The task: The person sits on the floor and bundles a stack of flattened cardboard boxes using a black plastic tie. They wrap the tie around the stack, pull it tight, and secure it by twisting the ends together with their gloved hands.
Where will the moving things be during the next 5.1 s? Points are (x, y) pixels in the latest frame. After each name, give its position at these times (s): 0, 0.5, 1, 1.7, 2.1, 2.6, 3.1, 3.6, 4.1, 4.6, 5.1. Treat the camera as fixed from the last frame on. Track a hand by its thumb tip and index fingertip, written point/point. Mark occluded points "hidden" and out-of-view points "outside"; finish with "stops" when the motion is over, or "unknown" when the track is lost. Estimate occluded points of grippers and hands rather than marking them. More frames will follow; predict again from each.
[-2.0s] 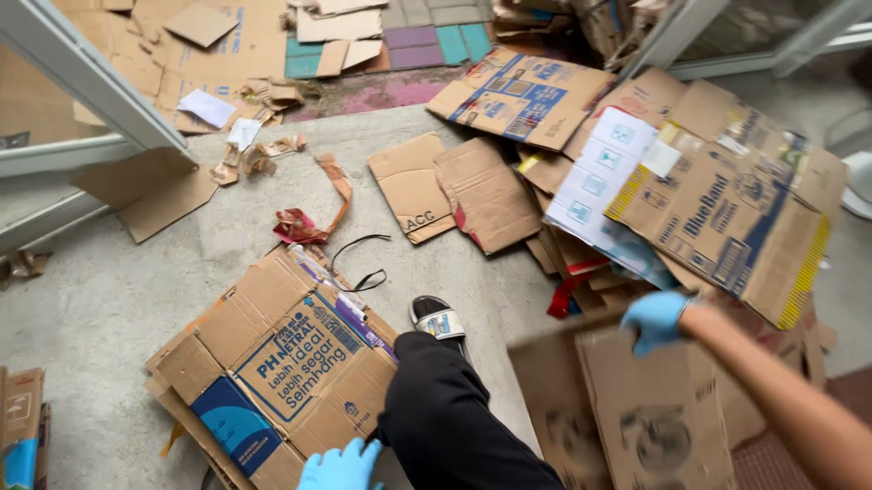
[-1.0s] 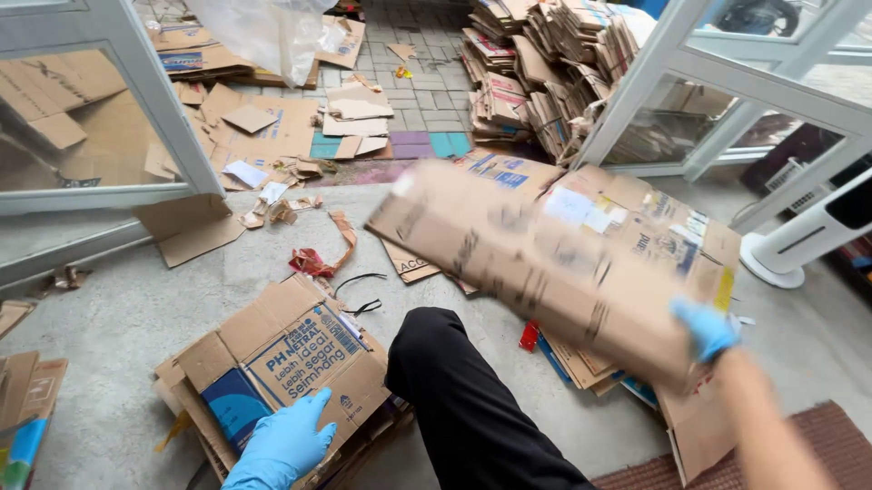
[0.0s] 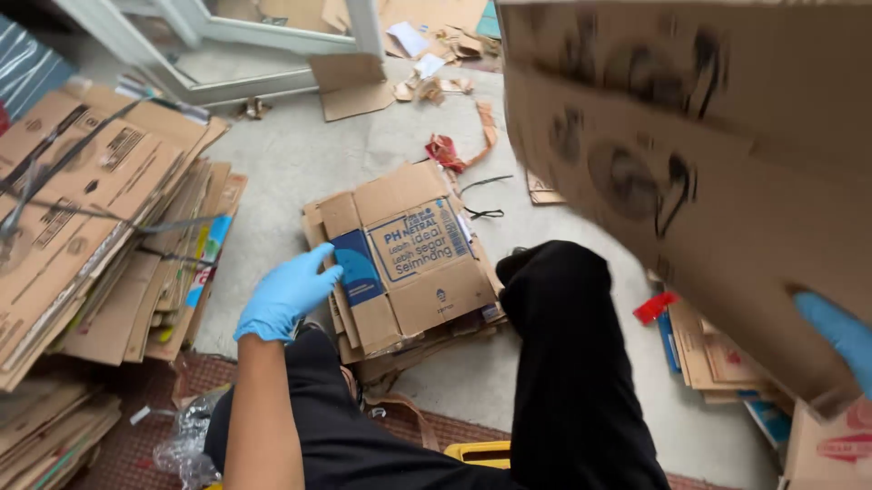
flattened Sanex cardboard box: (695, 170) (384, 223) (391, 243) (382, 242) (387, 240) (384, 238) (389, 244) (346, 111) (421, 1) (378, 214) (400, 237)
left hand: (342, 271)/(335, 254) (238, 287)/(228, 280) (270, 290)/(254, 276) (358, 292)/(351, 243) (410, 296)/(396, 246) (411, 301)/(395, 248) (342, 281)/(318, 281) (262, 234)/(247, 199) (311, 249)/(299, 209) (359, 379)/(289, 324) (434, 267)/(412, 184)
right hand: (800, 372)/(767, 322) (446, 310)/(412, 295) (453, 360)/(423, 324) (443, 282)/(439, 244) (445, 294)/(439, 246) (444, 295)/(443, 243) (427, 245)/(443, 239) (482, 206)/(486, 161) outside (545, 100)/(550, 74) (478, 154)/(478, 149)

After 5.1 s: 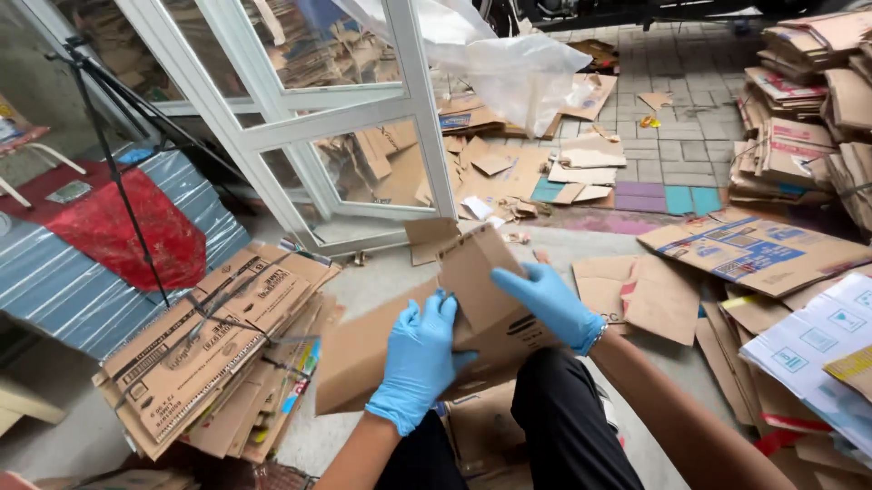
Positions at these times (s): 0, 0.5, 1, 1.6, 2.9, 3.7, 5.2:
flattened Sanex cardboard box: (443, 327) (435, 337) (439, 320) (446, 344) (473, 385) (467, 383) (472, 398)
black plastic tie: (533, 328) (533, 328) (533, 328) (533, 328) (533, 328) (545, 347) (440, 323)
left hand: (470, 357)/(453, 291) (460, 351)/(456, 321) (477, 349)/(458, 263) (489, 339)/(500, 286) (477, 390)/(468, 346) (480, 399)/(472, 356) (383, 437)/(364, 415)
right hand: (490, 267)/(498, 268) (479, 327)/(484, 248) (498, 308)/(517, 244) (519, 318)/(520, 264) (495, 312)/(505, 319) (537, 379)/(545, 377) (458, 329)/(459, 331)

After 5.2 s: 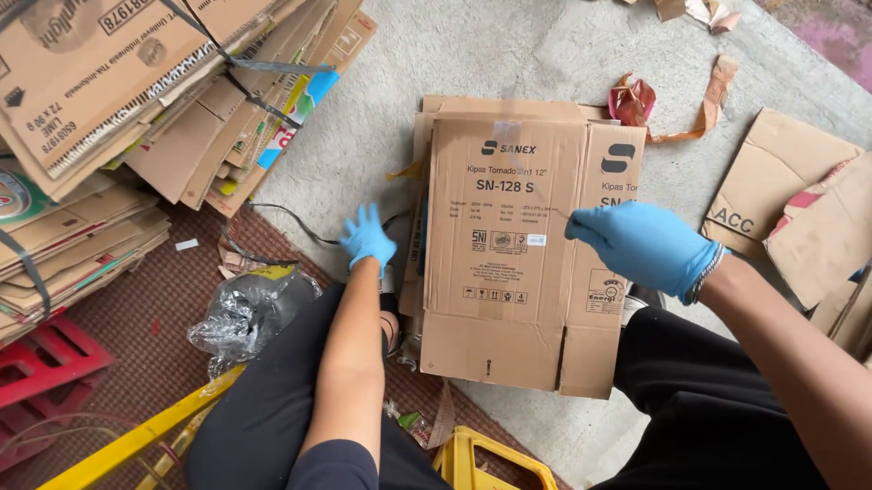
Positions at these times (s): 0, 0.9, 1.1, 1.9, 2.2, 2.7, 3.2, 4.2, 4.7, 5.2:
black plastic tie: (564, 215) (548, 262) (577, 283) (641, 277) (667, 275) (620, 319) (628, 299) (580, 253) (581, 253) (624, 274)
left hand: (390, 245)/(372, 205) (524, 276)/(531, 212) (563, 280)/(560, 258) (647, 238)/(643, 234) (662, 256)/(656, 248) (641, 290)/(635, 284) (620, 272)/(619, 283) (592, 226)/(592, 224) (572, 242)/(558, 244) (584, 280)/(581, 268)
right hand: (582, 228)/(576, 219) (572, 249)/(562, 252) (572, 264)/(567, 260) (603, 265)/(588, 262) (601, 247)/(591, 246) (614, 311)/(615, 311) outside (571, 249)/(564, 253) (602, 274)/(595, 274) (665, 237)/(667, 220)

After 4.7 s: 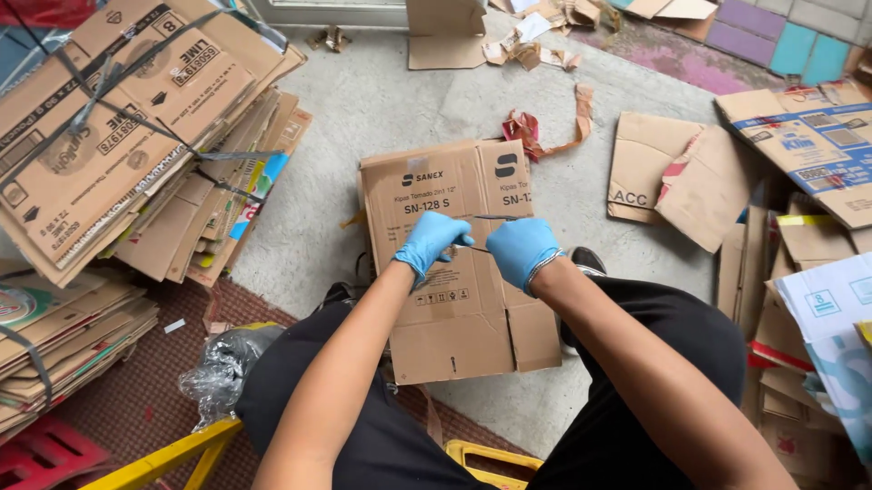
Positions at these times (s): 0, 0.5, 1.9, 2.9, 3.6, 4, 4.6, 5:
black plastic tie: (477, 234) (509, 240) (522, 260) (514, 224) (516, 223) (518, 229) (518, 229) (494, 232)
left hand: (473, 230)/(466, 236) (491, 257)/(488, 250) (495, 242)/(518, 242) (515, 225)/(516, 221) (513, 231)/(512, 231) (510, 223)/(505, 215) (513, 222)/(510, 220) (480, 207)/(476, 210)
right hand: (505, 251)/(502, 253) (535, 209)/(534, 196) (520, 245)/(515, 242) (511, 218)/(514, 215) (520, 228)/(511, 221) (518, 226)/(513, 230) (513, 219)/(512, 221) (504, 242)/(506, 243)

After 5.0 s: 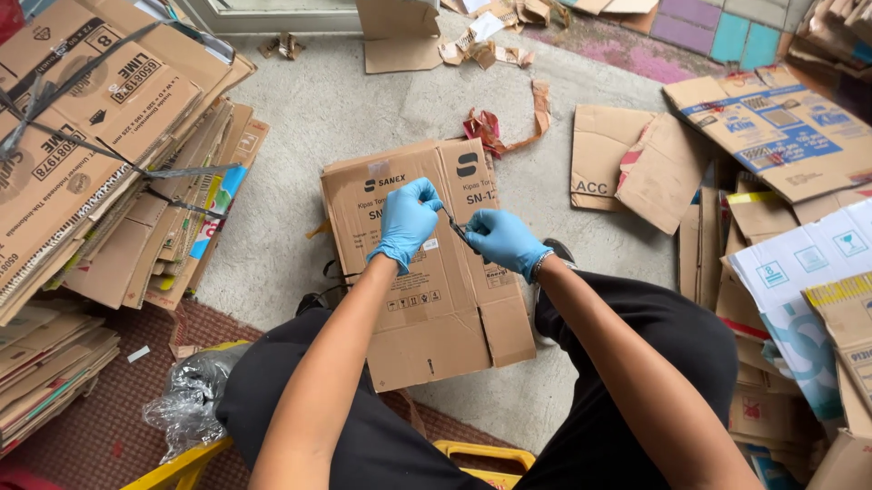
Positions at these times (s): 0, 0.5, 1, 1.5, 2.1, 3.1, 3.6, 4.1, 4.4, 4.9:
black plastic tie: (456, 229) (447, 248) (440, 244) (435, 243) (437, 240) (446, 222) (466, 198) (460, 194) (466, 193) (472, 212)
left hand: (441, 205)/(437, 208) (455, 223)/(443, 233) (430, 230)/(429, 246) (428, 219)/(423, 235) (433, 237)/(429, 249) (440, 222)/(439, 224) (438, 215)/(436, 217) (409, 227)/(414, 218) (370, 225)/(367, 214) (423, 217)/(429, 219)
right hand: (467, 237)/(469, 239) (452, 253)/(451, 256) (447, 247)/(448, 254) (440, 256)/(438, 264) (426, 241)/(437, 241) (433, 229)/(430, 240) (441, 225)/(443, 215) (465, 203)/(461, 189) outside outside

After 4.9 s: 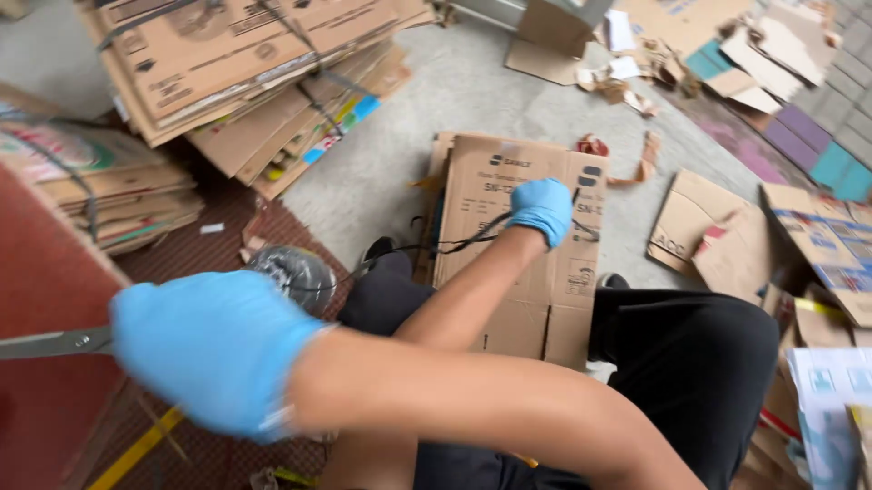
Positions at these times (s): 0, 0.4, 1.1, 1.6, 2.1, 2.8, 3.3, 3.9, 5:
black plastic tie: (572, 218) (580, 204) (570, 202) (586, 212) (553, 250) (549, 256) (557, 224) (560, 206) (538, 207)
blue-handled scissors: (95, 340) (621, 270) (516, 243) (507, 272) (542, 404) stops
left hand: (557, 199)/(558, 204) (586, 200)/(577, 190) (589, 190)/(582, 189) (606, 201)/(600, 197) (367, 193)/(372, 198) (350, 253)/(352, 222) (396, 201)/(384, 212) (484, 183)/(479, 182) (487, 221)/(488, 229)
right hand: (161, 345)/(162, 336) (615, 288)/(604, 287) (506, 237)/(521, 243) (508, 280)/(517, 281) (510, 335)/(503, 333) (551, 264)/(561, 252) (563, 228)/(560, 225) (569, 206)/(567, 212) (556, 201)/(553, 212)

